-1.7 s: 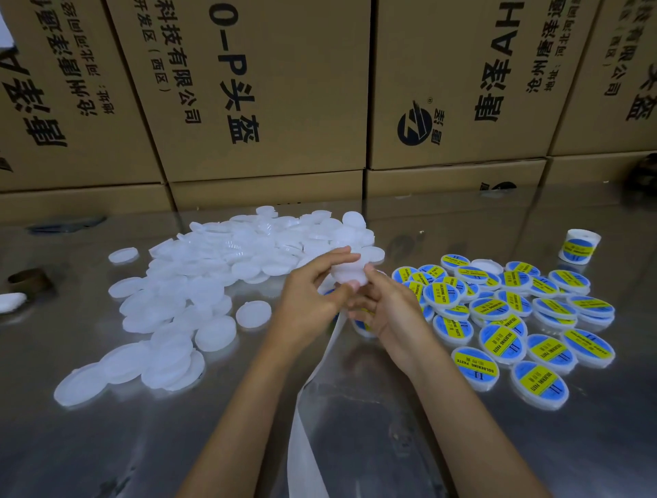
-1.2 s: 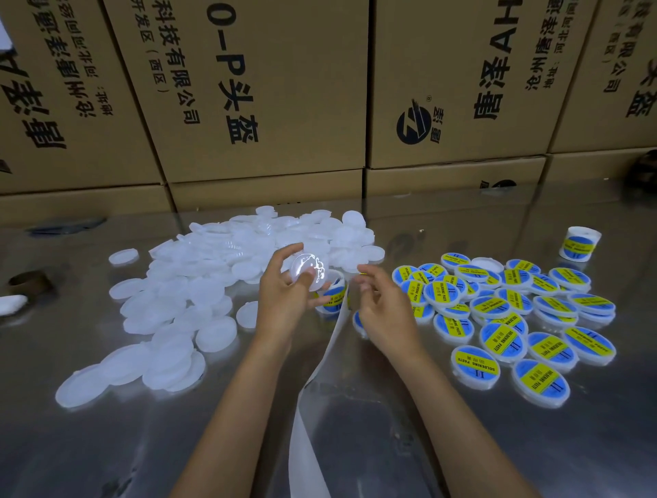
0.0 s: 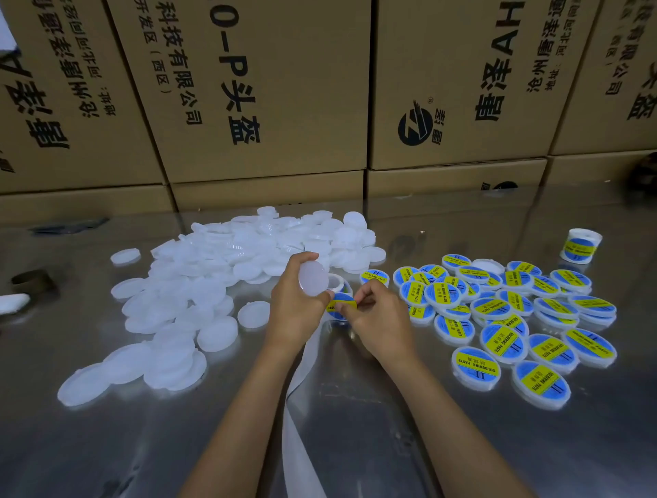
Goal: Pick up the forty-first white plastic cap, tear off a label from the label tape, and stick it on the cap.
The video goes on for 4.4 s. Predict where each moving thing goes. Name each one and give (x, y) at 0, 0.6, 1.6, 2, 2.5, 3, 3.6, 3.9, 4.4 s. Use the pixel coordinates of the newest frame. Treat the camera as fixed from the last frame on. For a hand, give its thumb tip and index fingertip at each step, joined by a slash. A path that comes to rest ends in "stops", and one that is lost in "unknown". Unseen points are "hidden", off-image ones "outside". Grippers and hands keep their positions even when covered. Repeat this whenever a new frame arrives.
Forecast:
white plastic cap: (313, 277) (311, 278) (344, 275) (347, 277) (340, 272) (353, 279) (346, 273) (348, 280) (348, 283)
label tape roll with trailing white backing strip: (311, 347) (314, 336) (337, 341) stops
round blue and yellow label: (342, 306) (342, 312) (344, 275) (348, 277) (340, 272) (353, 279) (346, 273) (348, 280) (348, 283)
left hand: (332, 290)/(317, 255) (329, 290)/(315, 256) (321, 251)/(354, 247) (336, 257)/(361, 245) (333, 260)/(349, 242) (353, 284)/(365, 250) (344, 273)/(332, 263) (338, 260)/(332, 272) (357, 289)/(341, 268)
right hand: (336, 303)/(357, 305) (342, 320)/(350, 319) (343, 275)/(363, 276) (342, 276)/(363, 277) (335, 274)/(370, 275) (369, 262)/(366, 293) (339, 273)/(360, 296) (359, 267)/(366, 301) (367, 261)/(363, 302)

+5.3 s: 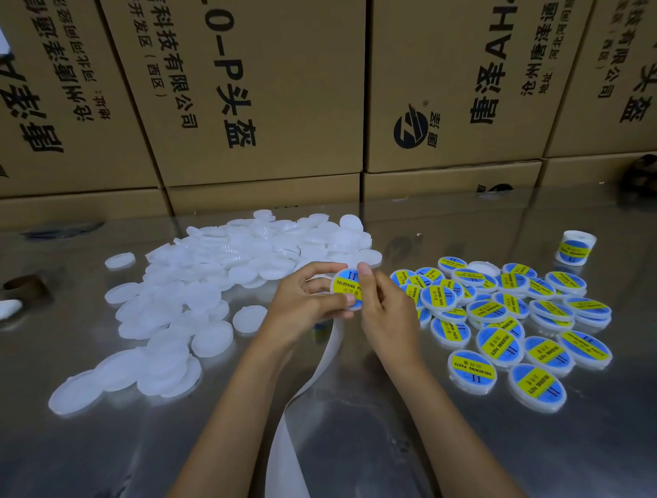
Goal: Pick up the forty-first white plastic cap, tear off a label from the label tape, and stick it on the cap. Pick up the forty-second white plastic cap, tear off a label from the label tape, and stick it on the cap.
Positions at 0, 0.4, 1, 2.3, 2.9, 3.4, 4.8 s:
white plastic cap: (348, 289) (337, 280) (343, 282) (444, 286) stops
white plastic cap: (249, 319) (249, 319) (249, 319) (265, 311) (276, 290) (299, 297) (296, 277)
label tape roll with trailing white backing strip: (333, 346) (333, 346) (333, 346) (333, 346) (325, 346) (323, 349) (312, 352)
round blue and yellow label: (348, 289) (337, 280) (343, 282) (444, 285) stops
left hand: (354, 297)/(347, 269) (330, 267)/(323, 266) (336, 283)/(335, 263) (280, 315)/(254, 311) (262, 278)/(272, 281) (297, 290)/(300, 291) (295, 271)/(298, 273)
right hand: (363, 267)/(366, 302) (335, 282)/(352, 307) (360, 275)/(350, 302) (377, 287)/(369, 290) (329, 303)/(342, 272) (329, 309)/(341, 283) (319, 315)/(339, 302)

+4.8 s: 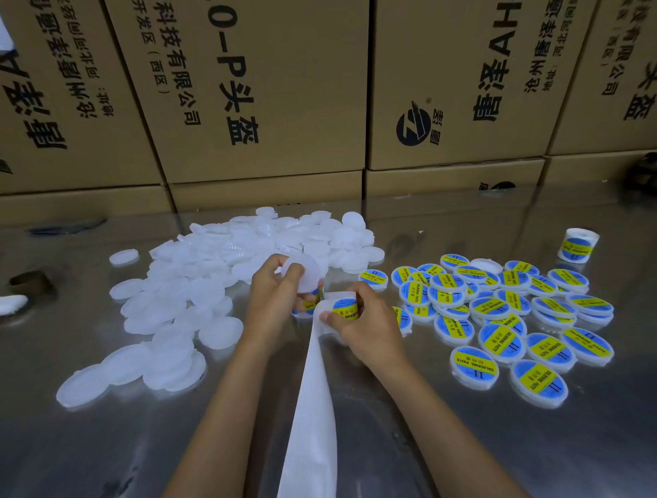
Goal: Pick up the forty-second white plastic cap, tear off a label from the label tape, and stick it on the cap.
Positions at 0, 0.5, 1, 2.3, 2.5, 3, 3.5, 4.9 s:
white plastic cap: (301, 273) (325, 275) (317, 274) (348, 272) (353, 272) (355, 270) (357, 266) (356, 276)
label tape roll with trailing white backing strip: (316, 347) (320, 349) (332, 347) (333, 354) stops
round blue and yellow label: (345, 308) (347, 310) (357, 298) (358, 276) (360, 275) (359, 273) (357, 266) (356, 276)
left hand: (299, 268)/(302, 269) (321, 270)/(322, 270) (314, 270)/(316, 270) (336, 267)/(344, 261) (340, 268)/(350, 263) (347, 273)/(358, 264) (339, 268)/(357, 259) (342, 264)/(333, 271)
right hand: (322, 311)/(343, 298) (321, 315)/(341, 297) (327, 301)/(355, 296) (348, 275)/(360, 268) (350, 273)/(363, 267) (348, 272)/(363, 268) (346, 266)/(361, 278) (371, 261)/(347, 288)

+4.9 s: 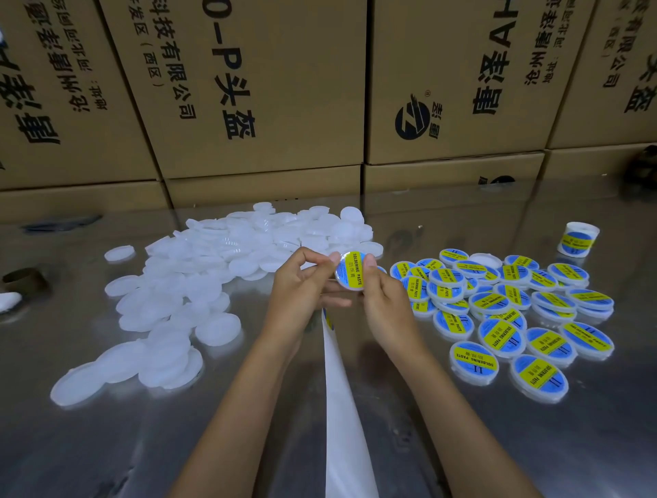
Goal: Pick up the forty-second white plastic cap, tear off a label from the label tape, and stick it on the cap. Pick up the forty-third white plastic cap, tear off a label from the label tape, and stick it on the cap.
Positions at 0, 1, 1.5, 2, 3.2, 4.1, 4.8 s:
white plastic cap: (354, 271) (355, 274) (348, 283) (346, 285) (351, 282) (437, 259) (416, 272)
label tape roll with trailing white backing strip: (332, 351) (332, 351) (332, 351) (332, 351) (332, 351) (324, 343) (363, 344)
round blue and yellow label: (354, 271) (355, 274) (347, 283) (345, 285) (351, 281) hidden hidden
round blue and yellow label: hidden hidden hidden hidden hidden (324, 311) (368, 328)
left hand: (340, 259)/(331, 266) (359, 274)/(356, 251) (341, 268)/(346, 257) (331, 268)/(348, 260) (341, 272)/(338, 259) (302, 278)/(295, 265) (265, 299)/(258, 278)
right hand: (369, 256)/(346, 283) (372, 263)/(361, 293) (347, 266)/(361, 303) (340, 274)/(360, 306) (370, 256)/(359, 294) (423, 269)/(418, 261) (379, 292)/(370, 275)

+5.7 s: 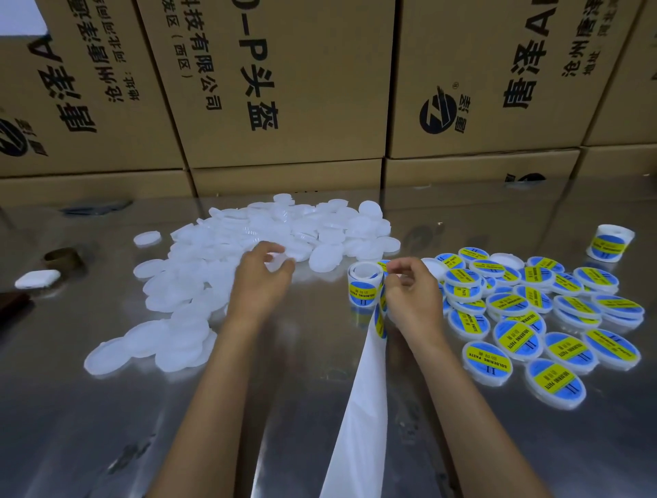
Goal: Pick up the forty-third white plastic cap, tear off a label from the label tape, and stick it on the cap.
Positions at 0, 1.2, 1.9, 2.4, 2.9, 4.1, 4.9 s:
white plastic cap: (275, 262) (343, 286) (338, 285) (331, 290) (319, 268) (345, 265) (351, 262)
label tape roll with trailing white backing strip: (376, 337) (353, 347) (347, 349) (345, 341) (362, 345) stops
round blue and yellow label: (380, 321) (362, 328) (361, 329) (373, 307) (376, 275) (346, 265) (351, 262)
left hand: (286, 259)/(282, 252) (367, 303)/(358, 281) (363, 298)/(355, 283) (355, 308)/(351, 292) (304, 236)/(333, 250) (334, 253)/(354, 241) (343, 248)/(362, 235)
right hand: (393, 278)/(387, 265) (357, 320)/(377, 301) (357, 320)/(375, 318) (374, 297)/(388, 296) (372, 278)/(388, 268) (340, 260)/(356, 252) (354, 252)/(370, 287)

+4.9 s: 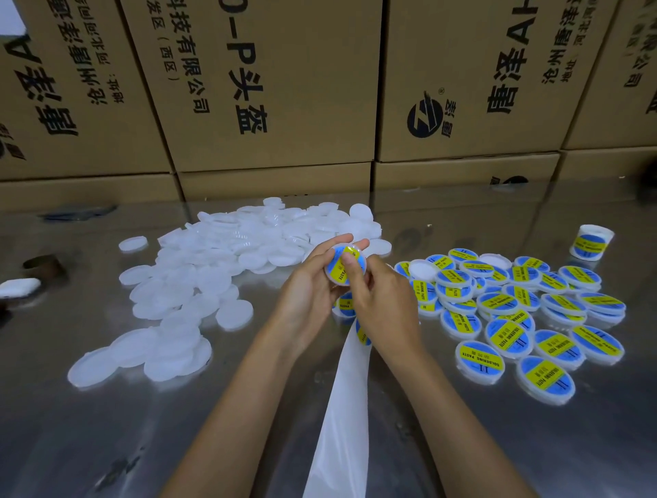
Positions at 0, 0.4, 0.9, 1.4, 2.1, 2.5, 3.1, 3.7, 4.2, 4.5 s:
white plastic cap: (345, 264) (353, 270) (344, 269) (354, 272) (356, 272) (337, 278) (402, 249) (491, 275) stops
label tape roll with trailing white backing strip: (357, 349) (357, 349) (357, 349) (357, 349) (357, 349) (357, 349) (357, 349) (357, 349) (357, 349) (321, 346)
round blue and yellow label: (345, 264) (353, 270) (344, 269) (354, 272) (356, 272) (337, 278) (402, 249) (491, 274) stops
left hand: (336, 250)/(355, 238) (359, 280)/(350, 252) (334, 247)/(329, 260) (354, 273)/(345, 253) (360, 278)/(352, 254) (334, 255)/(332, 262) (347, 281)/(346, 244) (325, 281)/(342, 263) (272, 305)/(257, 288) (274, 302)/(270, 294)
right hand: (348, 255)/(365, 289) (376, 248)/(377, 287) (343, 264)/(360, 292) (372, 253)/(360, 287) (372, 257)/(373, 300) (337, 273)/(363, 301) (402, 250)/(389, 281) (445, 280)/(437, 271) (371, 277)/(367, 282) (321, 301)/(328, 288)

